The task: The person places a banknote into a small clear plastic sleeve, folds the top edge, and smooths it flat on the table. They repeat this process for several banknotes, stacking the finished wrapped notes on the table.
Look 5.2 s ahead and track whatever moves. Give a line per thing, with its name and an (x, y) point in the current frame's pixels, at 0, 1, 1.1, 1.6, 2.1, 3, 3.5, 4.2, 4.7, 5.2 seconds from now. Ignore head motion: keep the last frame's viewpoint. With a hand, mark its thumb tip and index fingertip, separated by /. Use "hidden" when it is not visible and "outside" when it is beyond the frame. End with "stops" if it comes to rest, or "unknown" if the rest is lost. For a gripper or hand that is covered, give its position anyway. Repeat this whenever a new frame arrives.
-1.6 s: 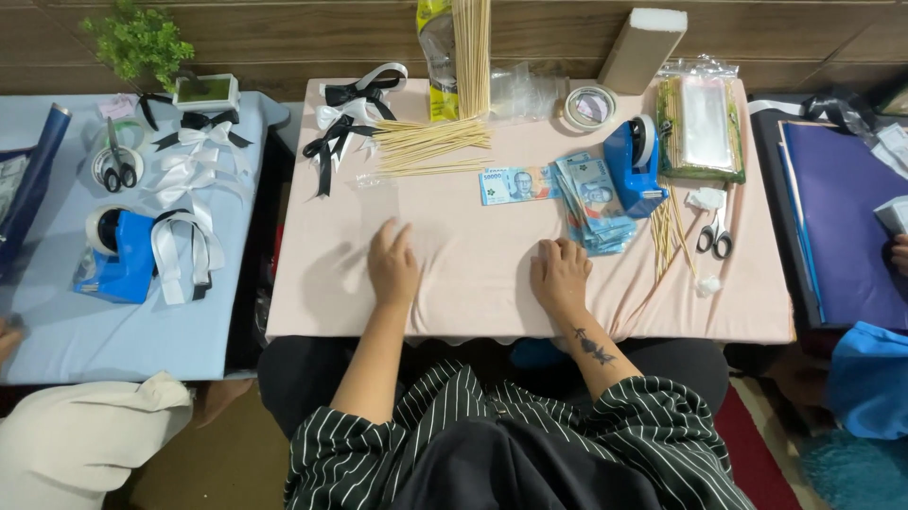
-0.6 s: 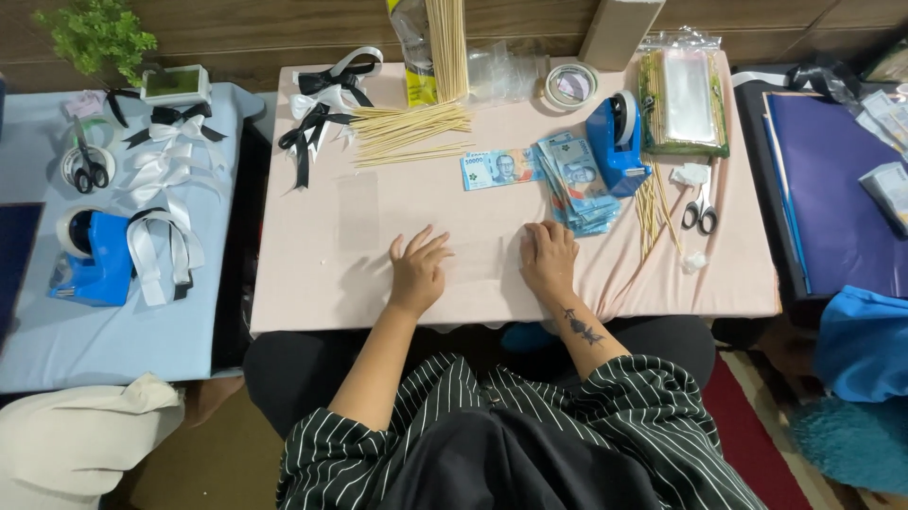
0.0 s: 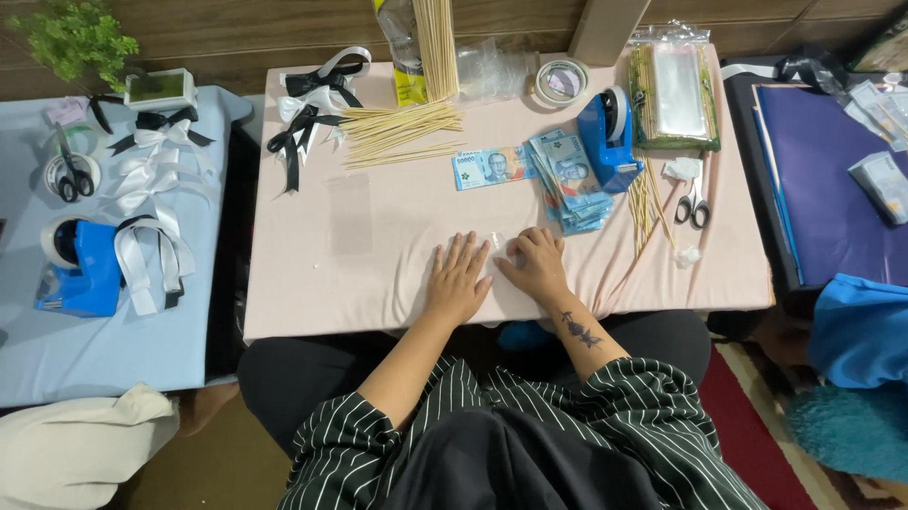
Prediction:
blue 50000 banknote: (491, 167) (491, 167) (491, 167) (491, 167) (491, 167) (491, 167) (488, 222) (491, 258) (523, 255) (521, 232)
clear plastic sleeve: (470, 264) (477, 261) (476, 262) (484, 263) (475, 266) (443, 264) (428, 276) (436, 278) stops
left hand: (490, 279)/(486, 243) (488, 279)/(482, 238) (488, 281)/(479, 238) (463, 265)/(473, 242) (488, 267)/(485, 231) (445, 260)/(446, 255) (436, 245)/(438, 245) (456, 251)/(455, 249) stops
right hand: (500, 262)/(514, 257) (526, 241)/(528, 246) (528, 241)/(531, 246) (532, 235)/(532, 236) (510, 235)/(503, 239) (491, 215)/(494, 196) (476, 256)/(476, 237) (505, 258)/(518, 224) (540, 262)/(538, 249) (544, 243)/(546, 233)

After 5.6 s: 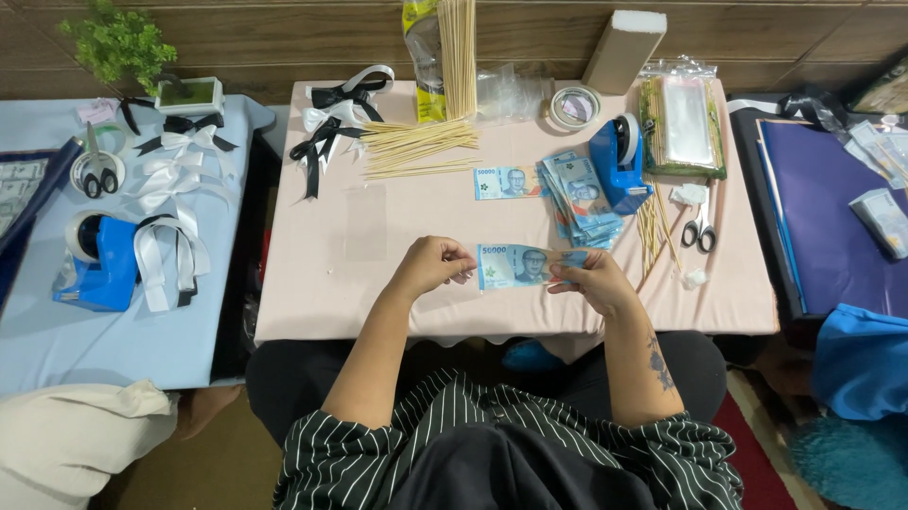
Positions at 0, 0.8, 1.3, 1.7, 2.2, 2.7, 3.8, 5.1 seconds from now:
blue 50000 banknote: (529, 266) (523, 264) (513, 272) (501, 274) (491, 262) (489, 271) (487, 266) (484, 280)
clear plastic sleeve: (453, 288) (452, 292) (460, 291) (462, 293) (471, 283) (472, 289) (474, 286) (459, 293)
left hand: (473, 268)/(473, 264) (479, 278)/(479, 277) (483, 278)/(482, 275) (482, 277)/(484, 270) (486, 255)/(489, 249) (484, 265)/(486, 255) (490, 255)/(491, 255) (488, 268)/(492, 262)
right hand: (550, 271)/(550, 261) (544, 264)/(541, 253) (532, 269)/(528, 258) (519, 270)/(517, 256) (504, 248)/(507, 239) (506, 264)/(505, 254) (504, 265)/(495, 255) (511, 278)/(508, 264)

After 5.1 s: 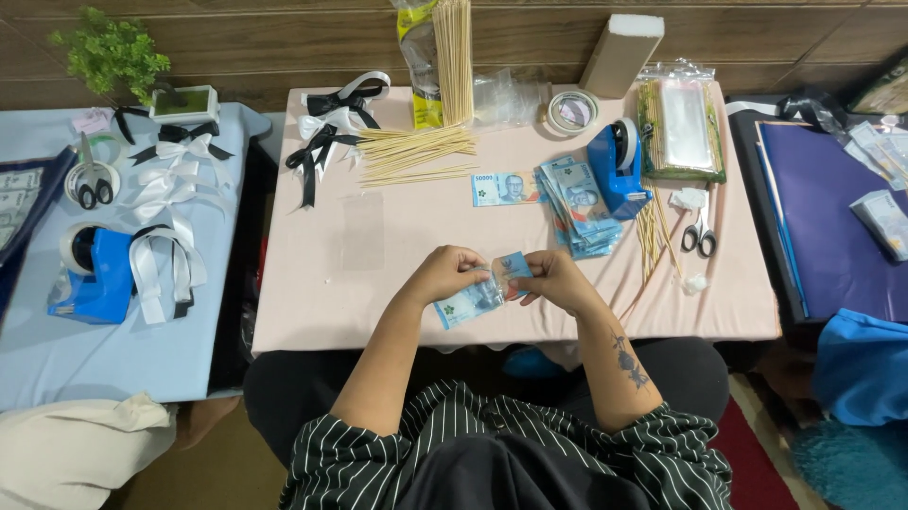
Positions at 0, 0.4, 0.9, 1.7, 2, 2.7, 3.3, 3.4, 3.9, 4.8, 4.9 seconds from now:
blue 50000 banknote: (482, 290) (491, 262) (489, 245) (480, 246) (472, 247) (467, 254) (460, 252) (474, 253) (483, 276) (481, 267) (482, 269)
clear plastic sleeve: (457, 303) (454, 262) (449, 238) (447, 236) (441, 239) (454, 251) (457, 250) (471, 253) (483, 276) (481, 267) (482, 269)
left hand: (486, 278)/(491, 272) (487, 248)/(486, 247) (477, 251)/(467, 248) (490, 257)/(474, 251) (489, 257)/(471, 249) (491, 263)/(487, 266) (503, 274)/(493, 273) (490, 273)/(476, 264) (450, 264)/(446, 253) (422, 289)/(446, 277) (424, 285)/(447, 274)
right hand: (510, 288)/(506, 273) (513, 268)/(513, 257) (520, 262)/(524, 253) (503, 268)/(513, 256) (507, 267)/(515, 259) (510, 272)/(515, 265) (510, 273)/(515, 265) (520, 271)/(527, 264) (537, 274)/(539, 268) (521, 270)/(520, 273) (526, 269)/(521, 270)

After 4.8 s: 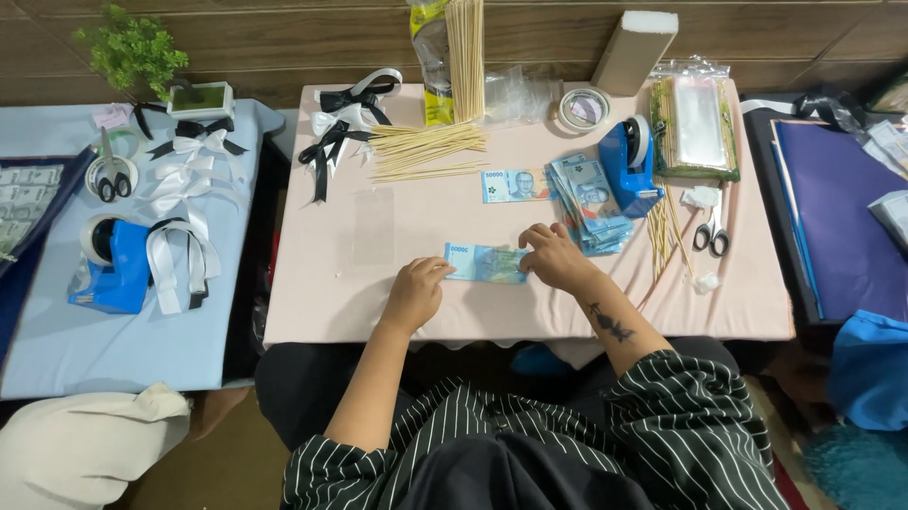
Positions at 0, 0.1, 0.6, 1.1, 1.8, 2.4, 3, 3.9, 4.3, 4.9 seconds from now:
blue 50000 banknote: (488, 264) (490, 265) (484, 272) (492, 272) (495, 266) (496, 266) (500, 265) (494, 265) (497, 276) (573, 196)
clear plastic sleeve: (488, 264) (490, 265) (484, 272) (492, 272) (495, 266) (496, 266) (500, 265) (494, 265) (497, 276) (573, 196)
left hand: (429, 284)/(453, 273) (431, 280)/(454, 270) (465, 291)/(459, 292) (460, 291)/(455, 291) (512, 270)/(510, 258) (511, 277)/(513, 249) (514, 278)/(517, 236) (514, 281)/(516, 249) (510, 292)/(519, 263) (447, 255)/(444, 255)
right hand: (529, 267)/(527, 270) (533, 265)/(529, 267) (506, 256)/(510, 226) (463, 299)/(476, 268) (504, 283)/(521, 253) (519, 280)/(556, 241) (504, 295)/(525, 245) (513, 318)/(524, 272) (520, 306)/(523, 278) (604, 218)/(611, 210)

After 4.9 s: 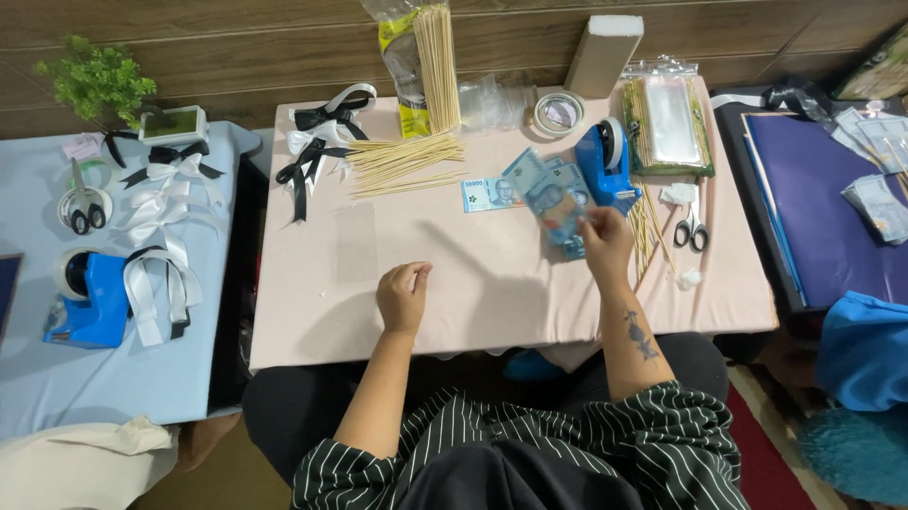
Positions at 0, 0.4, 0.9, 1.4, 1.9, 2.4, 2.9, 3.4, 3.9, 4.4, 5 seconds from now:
blue 50000 banknote: (498, 193) (498, 193) (498, 193) (498, 193) (498, 193) (498, 193) (498, 193) (498, 193) (488, 211) (488, 280) (494, 291)
clear plastic sleeve: (356, 244) (354, 242) (395, 250) (456, 271) (462, 278) (468, 278) (485, 259) (472, 275) (424, 301) (436, 303) (440, 301)
left hand: (429, 267)/(427, 267) (369, 271)/(375, 257) (392, 266)/(397, 260) (452, 284)/(462, 263) (470, 297)/(478, 282) (469, 297)/(484, 282) (479, 302)/(468, 269) (453, 272)/(463, 251) (423, 261)/(429, 256) (451, 275)/(455, 262) (466, 275)/(467, 261)
right hand: (583, 220)/(589, 212) (605, 220)/(607, 209) (544, 268)/(547, 260) (543, 266)/(547, 259) (495, 285)/(501, 278) (516, 268)/(516, 272) (526, 261)/(523, 266) (513, 247)/(501, 251) (478, 250)/(481, 224) (503, 288)/(503, 284) (526, 295)/(518, 276)

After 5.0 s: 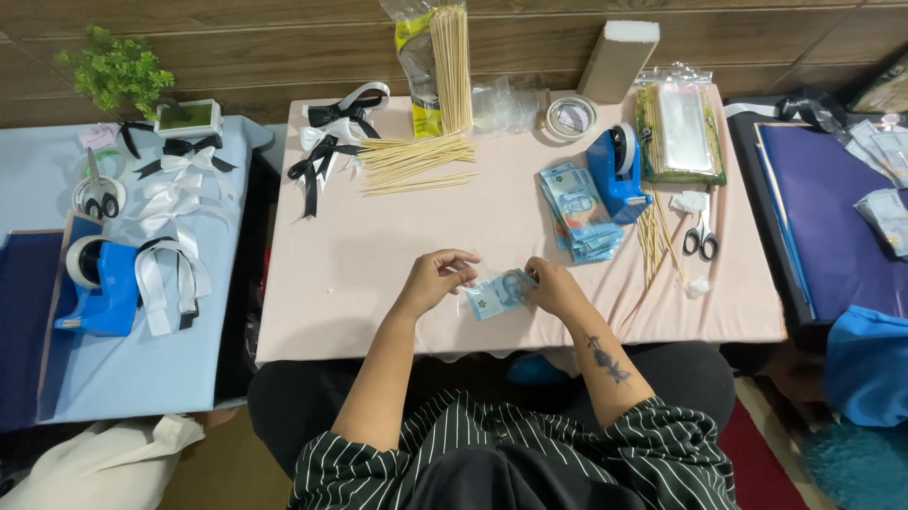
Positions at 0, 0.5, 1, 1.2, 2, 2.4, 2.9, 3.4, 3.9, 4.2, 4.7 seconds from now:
blue 50000 banknote: (502, 292) (532, 239) (527, 261) (530, 266) (533, 266) (533, 266) (529, 274) (522, 281) (521, 281) (511, 289) (499, 290)
clear plastic sleeve: (450, 299) (456, 287) (449, 287) (453, 290) (456, 297) (457, 301) (456, 306) (458, 307) (461, 307) (465, 307) (469, 307)
left hand: (477, 274)/(478, 260) (479, 267)/(477, 252) (479, 273)/(477, 261) (480, 279)/(480, 266) (490, 284)/(486, 281) (500, 286)/(489, 285) (488, 305)/(485, 291) (489, 299)/(485, 287) (494, 304)/(491, 289) (498, 302)/(495, 289) (503, 299)/(498, 282)
right hand: (535, 297)/(526, 277) (555, 253)/(556, 241) (550, 266)/(547, 254) (557, 269)/(550, 255) (558, 273)/(551, 264) (557, 272)/(551, 264) (554, 279)/(549, 271) (545, 283)/(540, 276) (543, 286)/(539, 279) (532, 292)/(526, 283) (525, 283)/(524, 269)

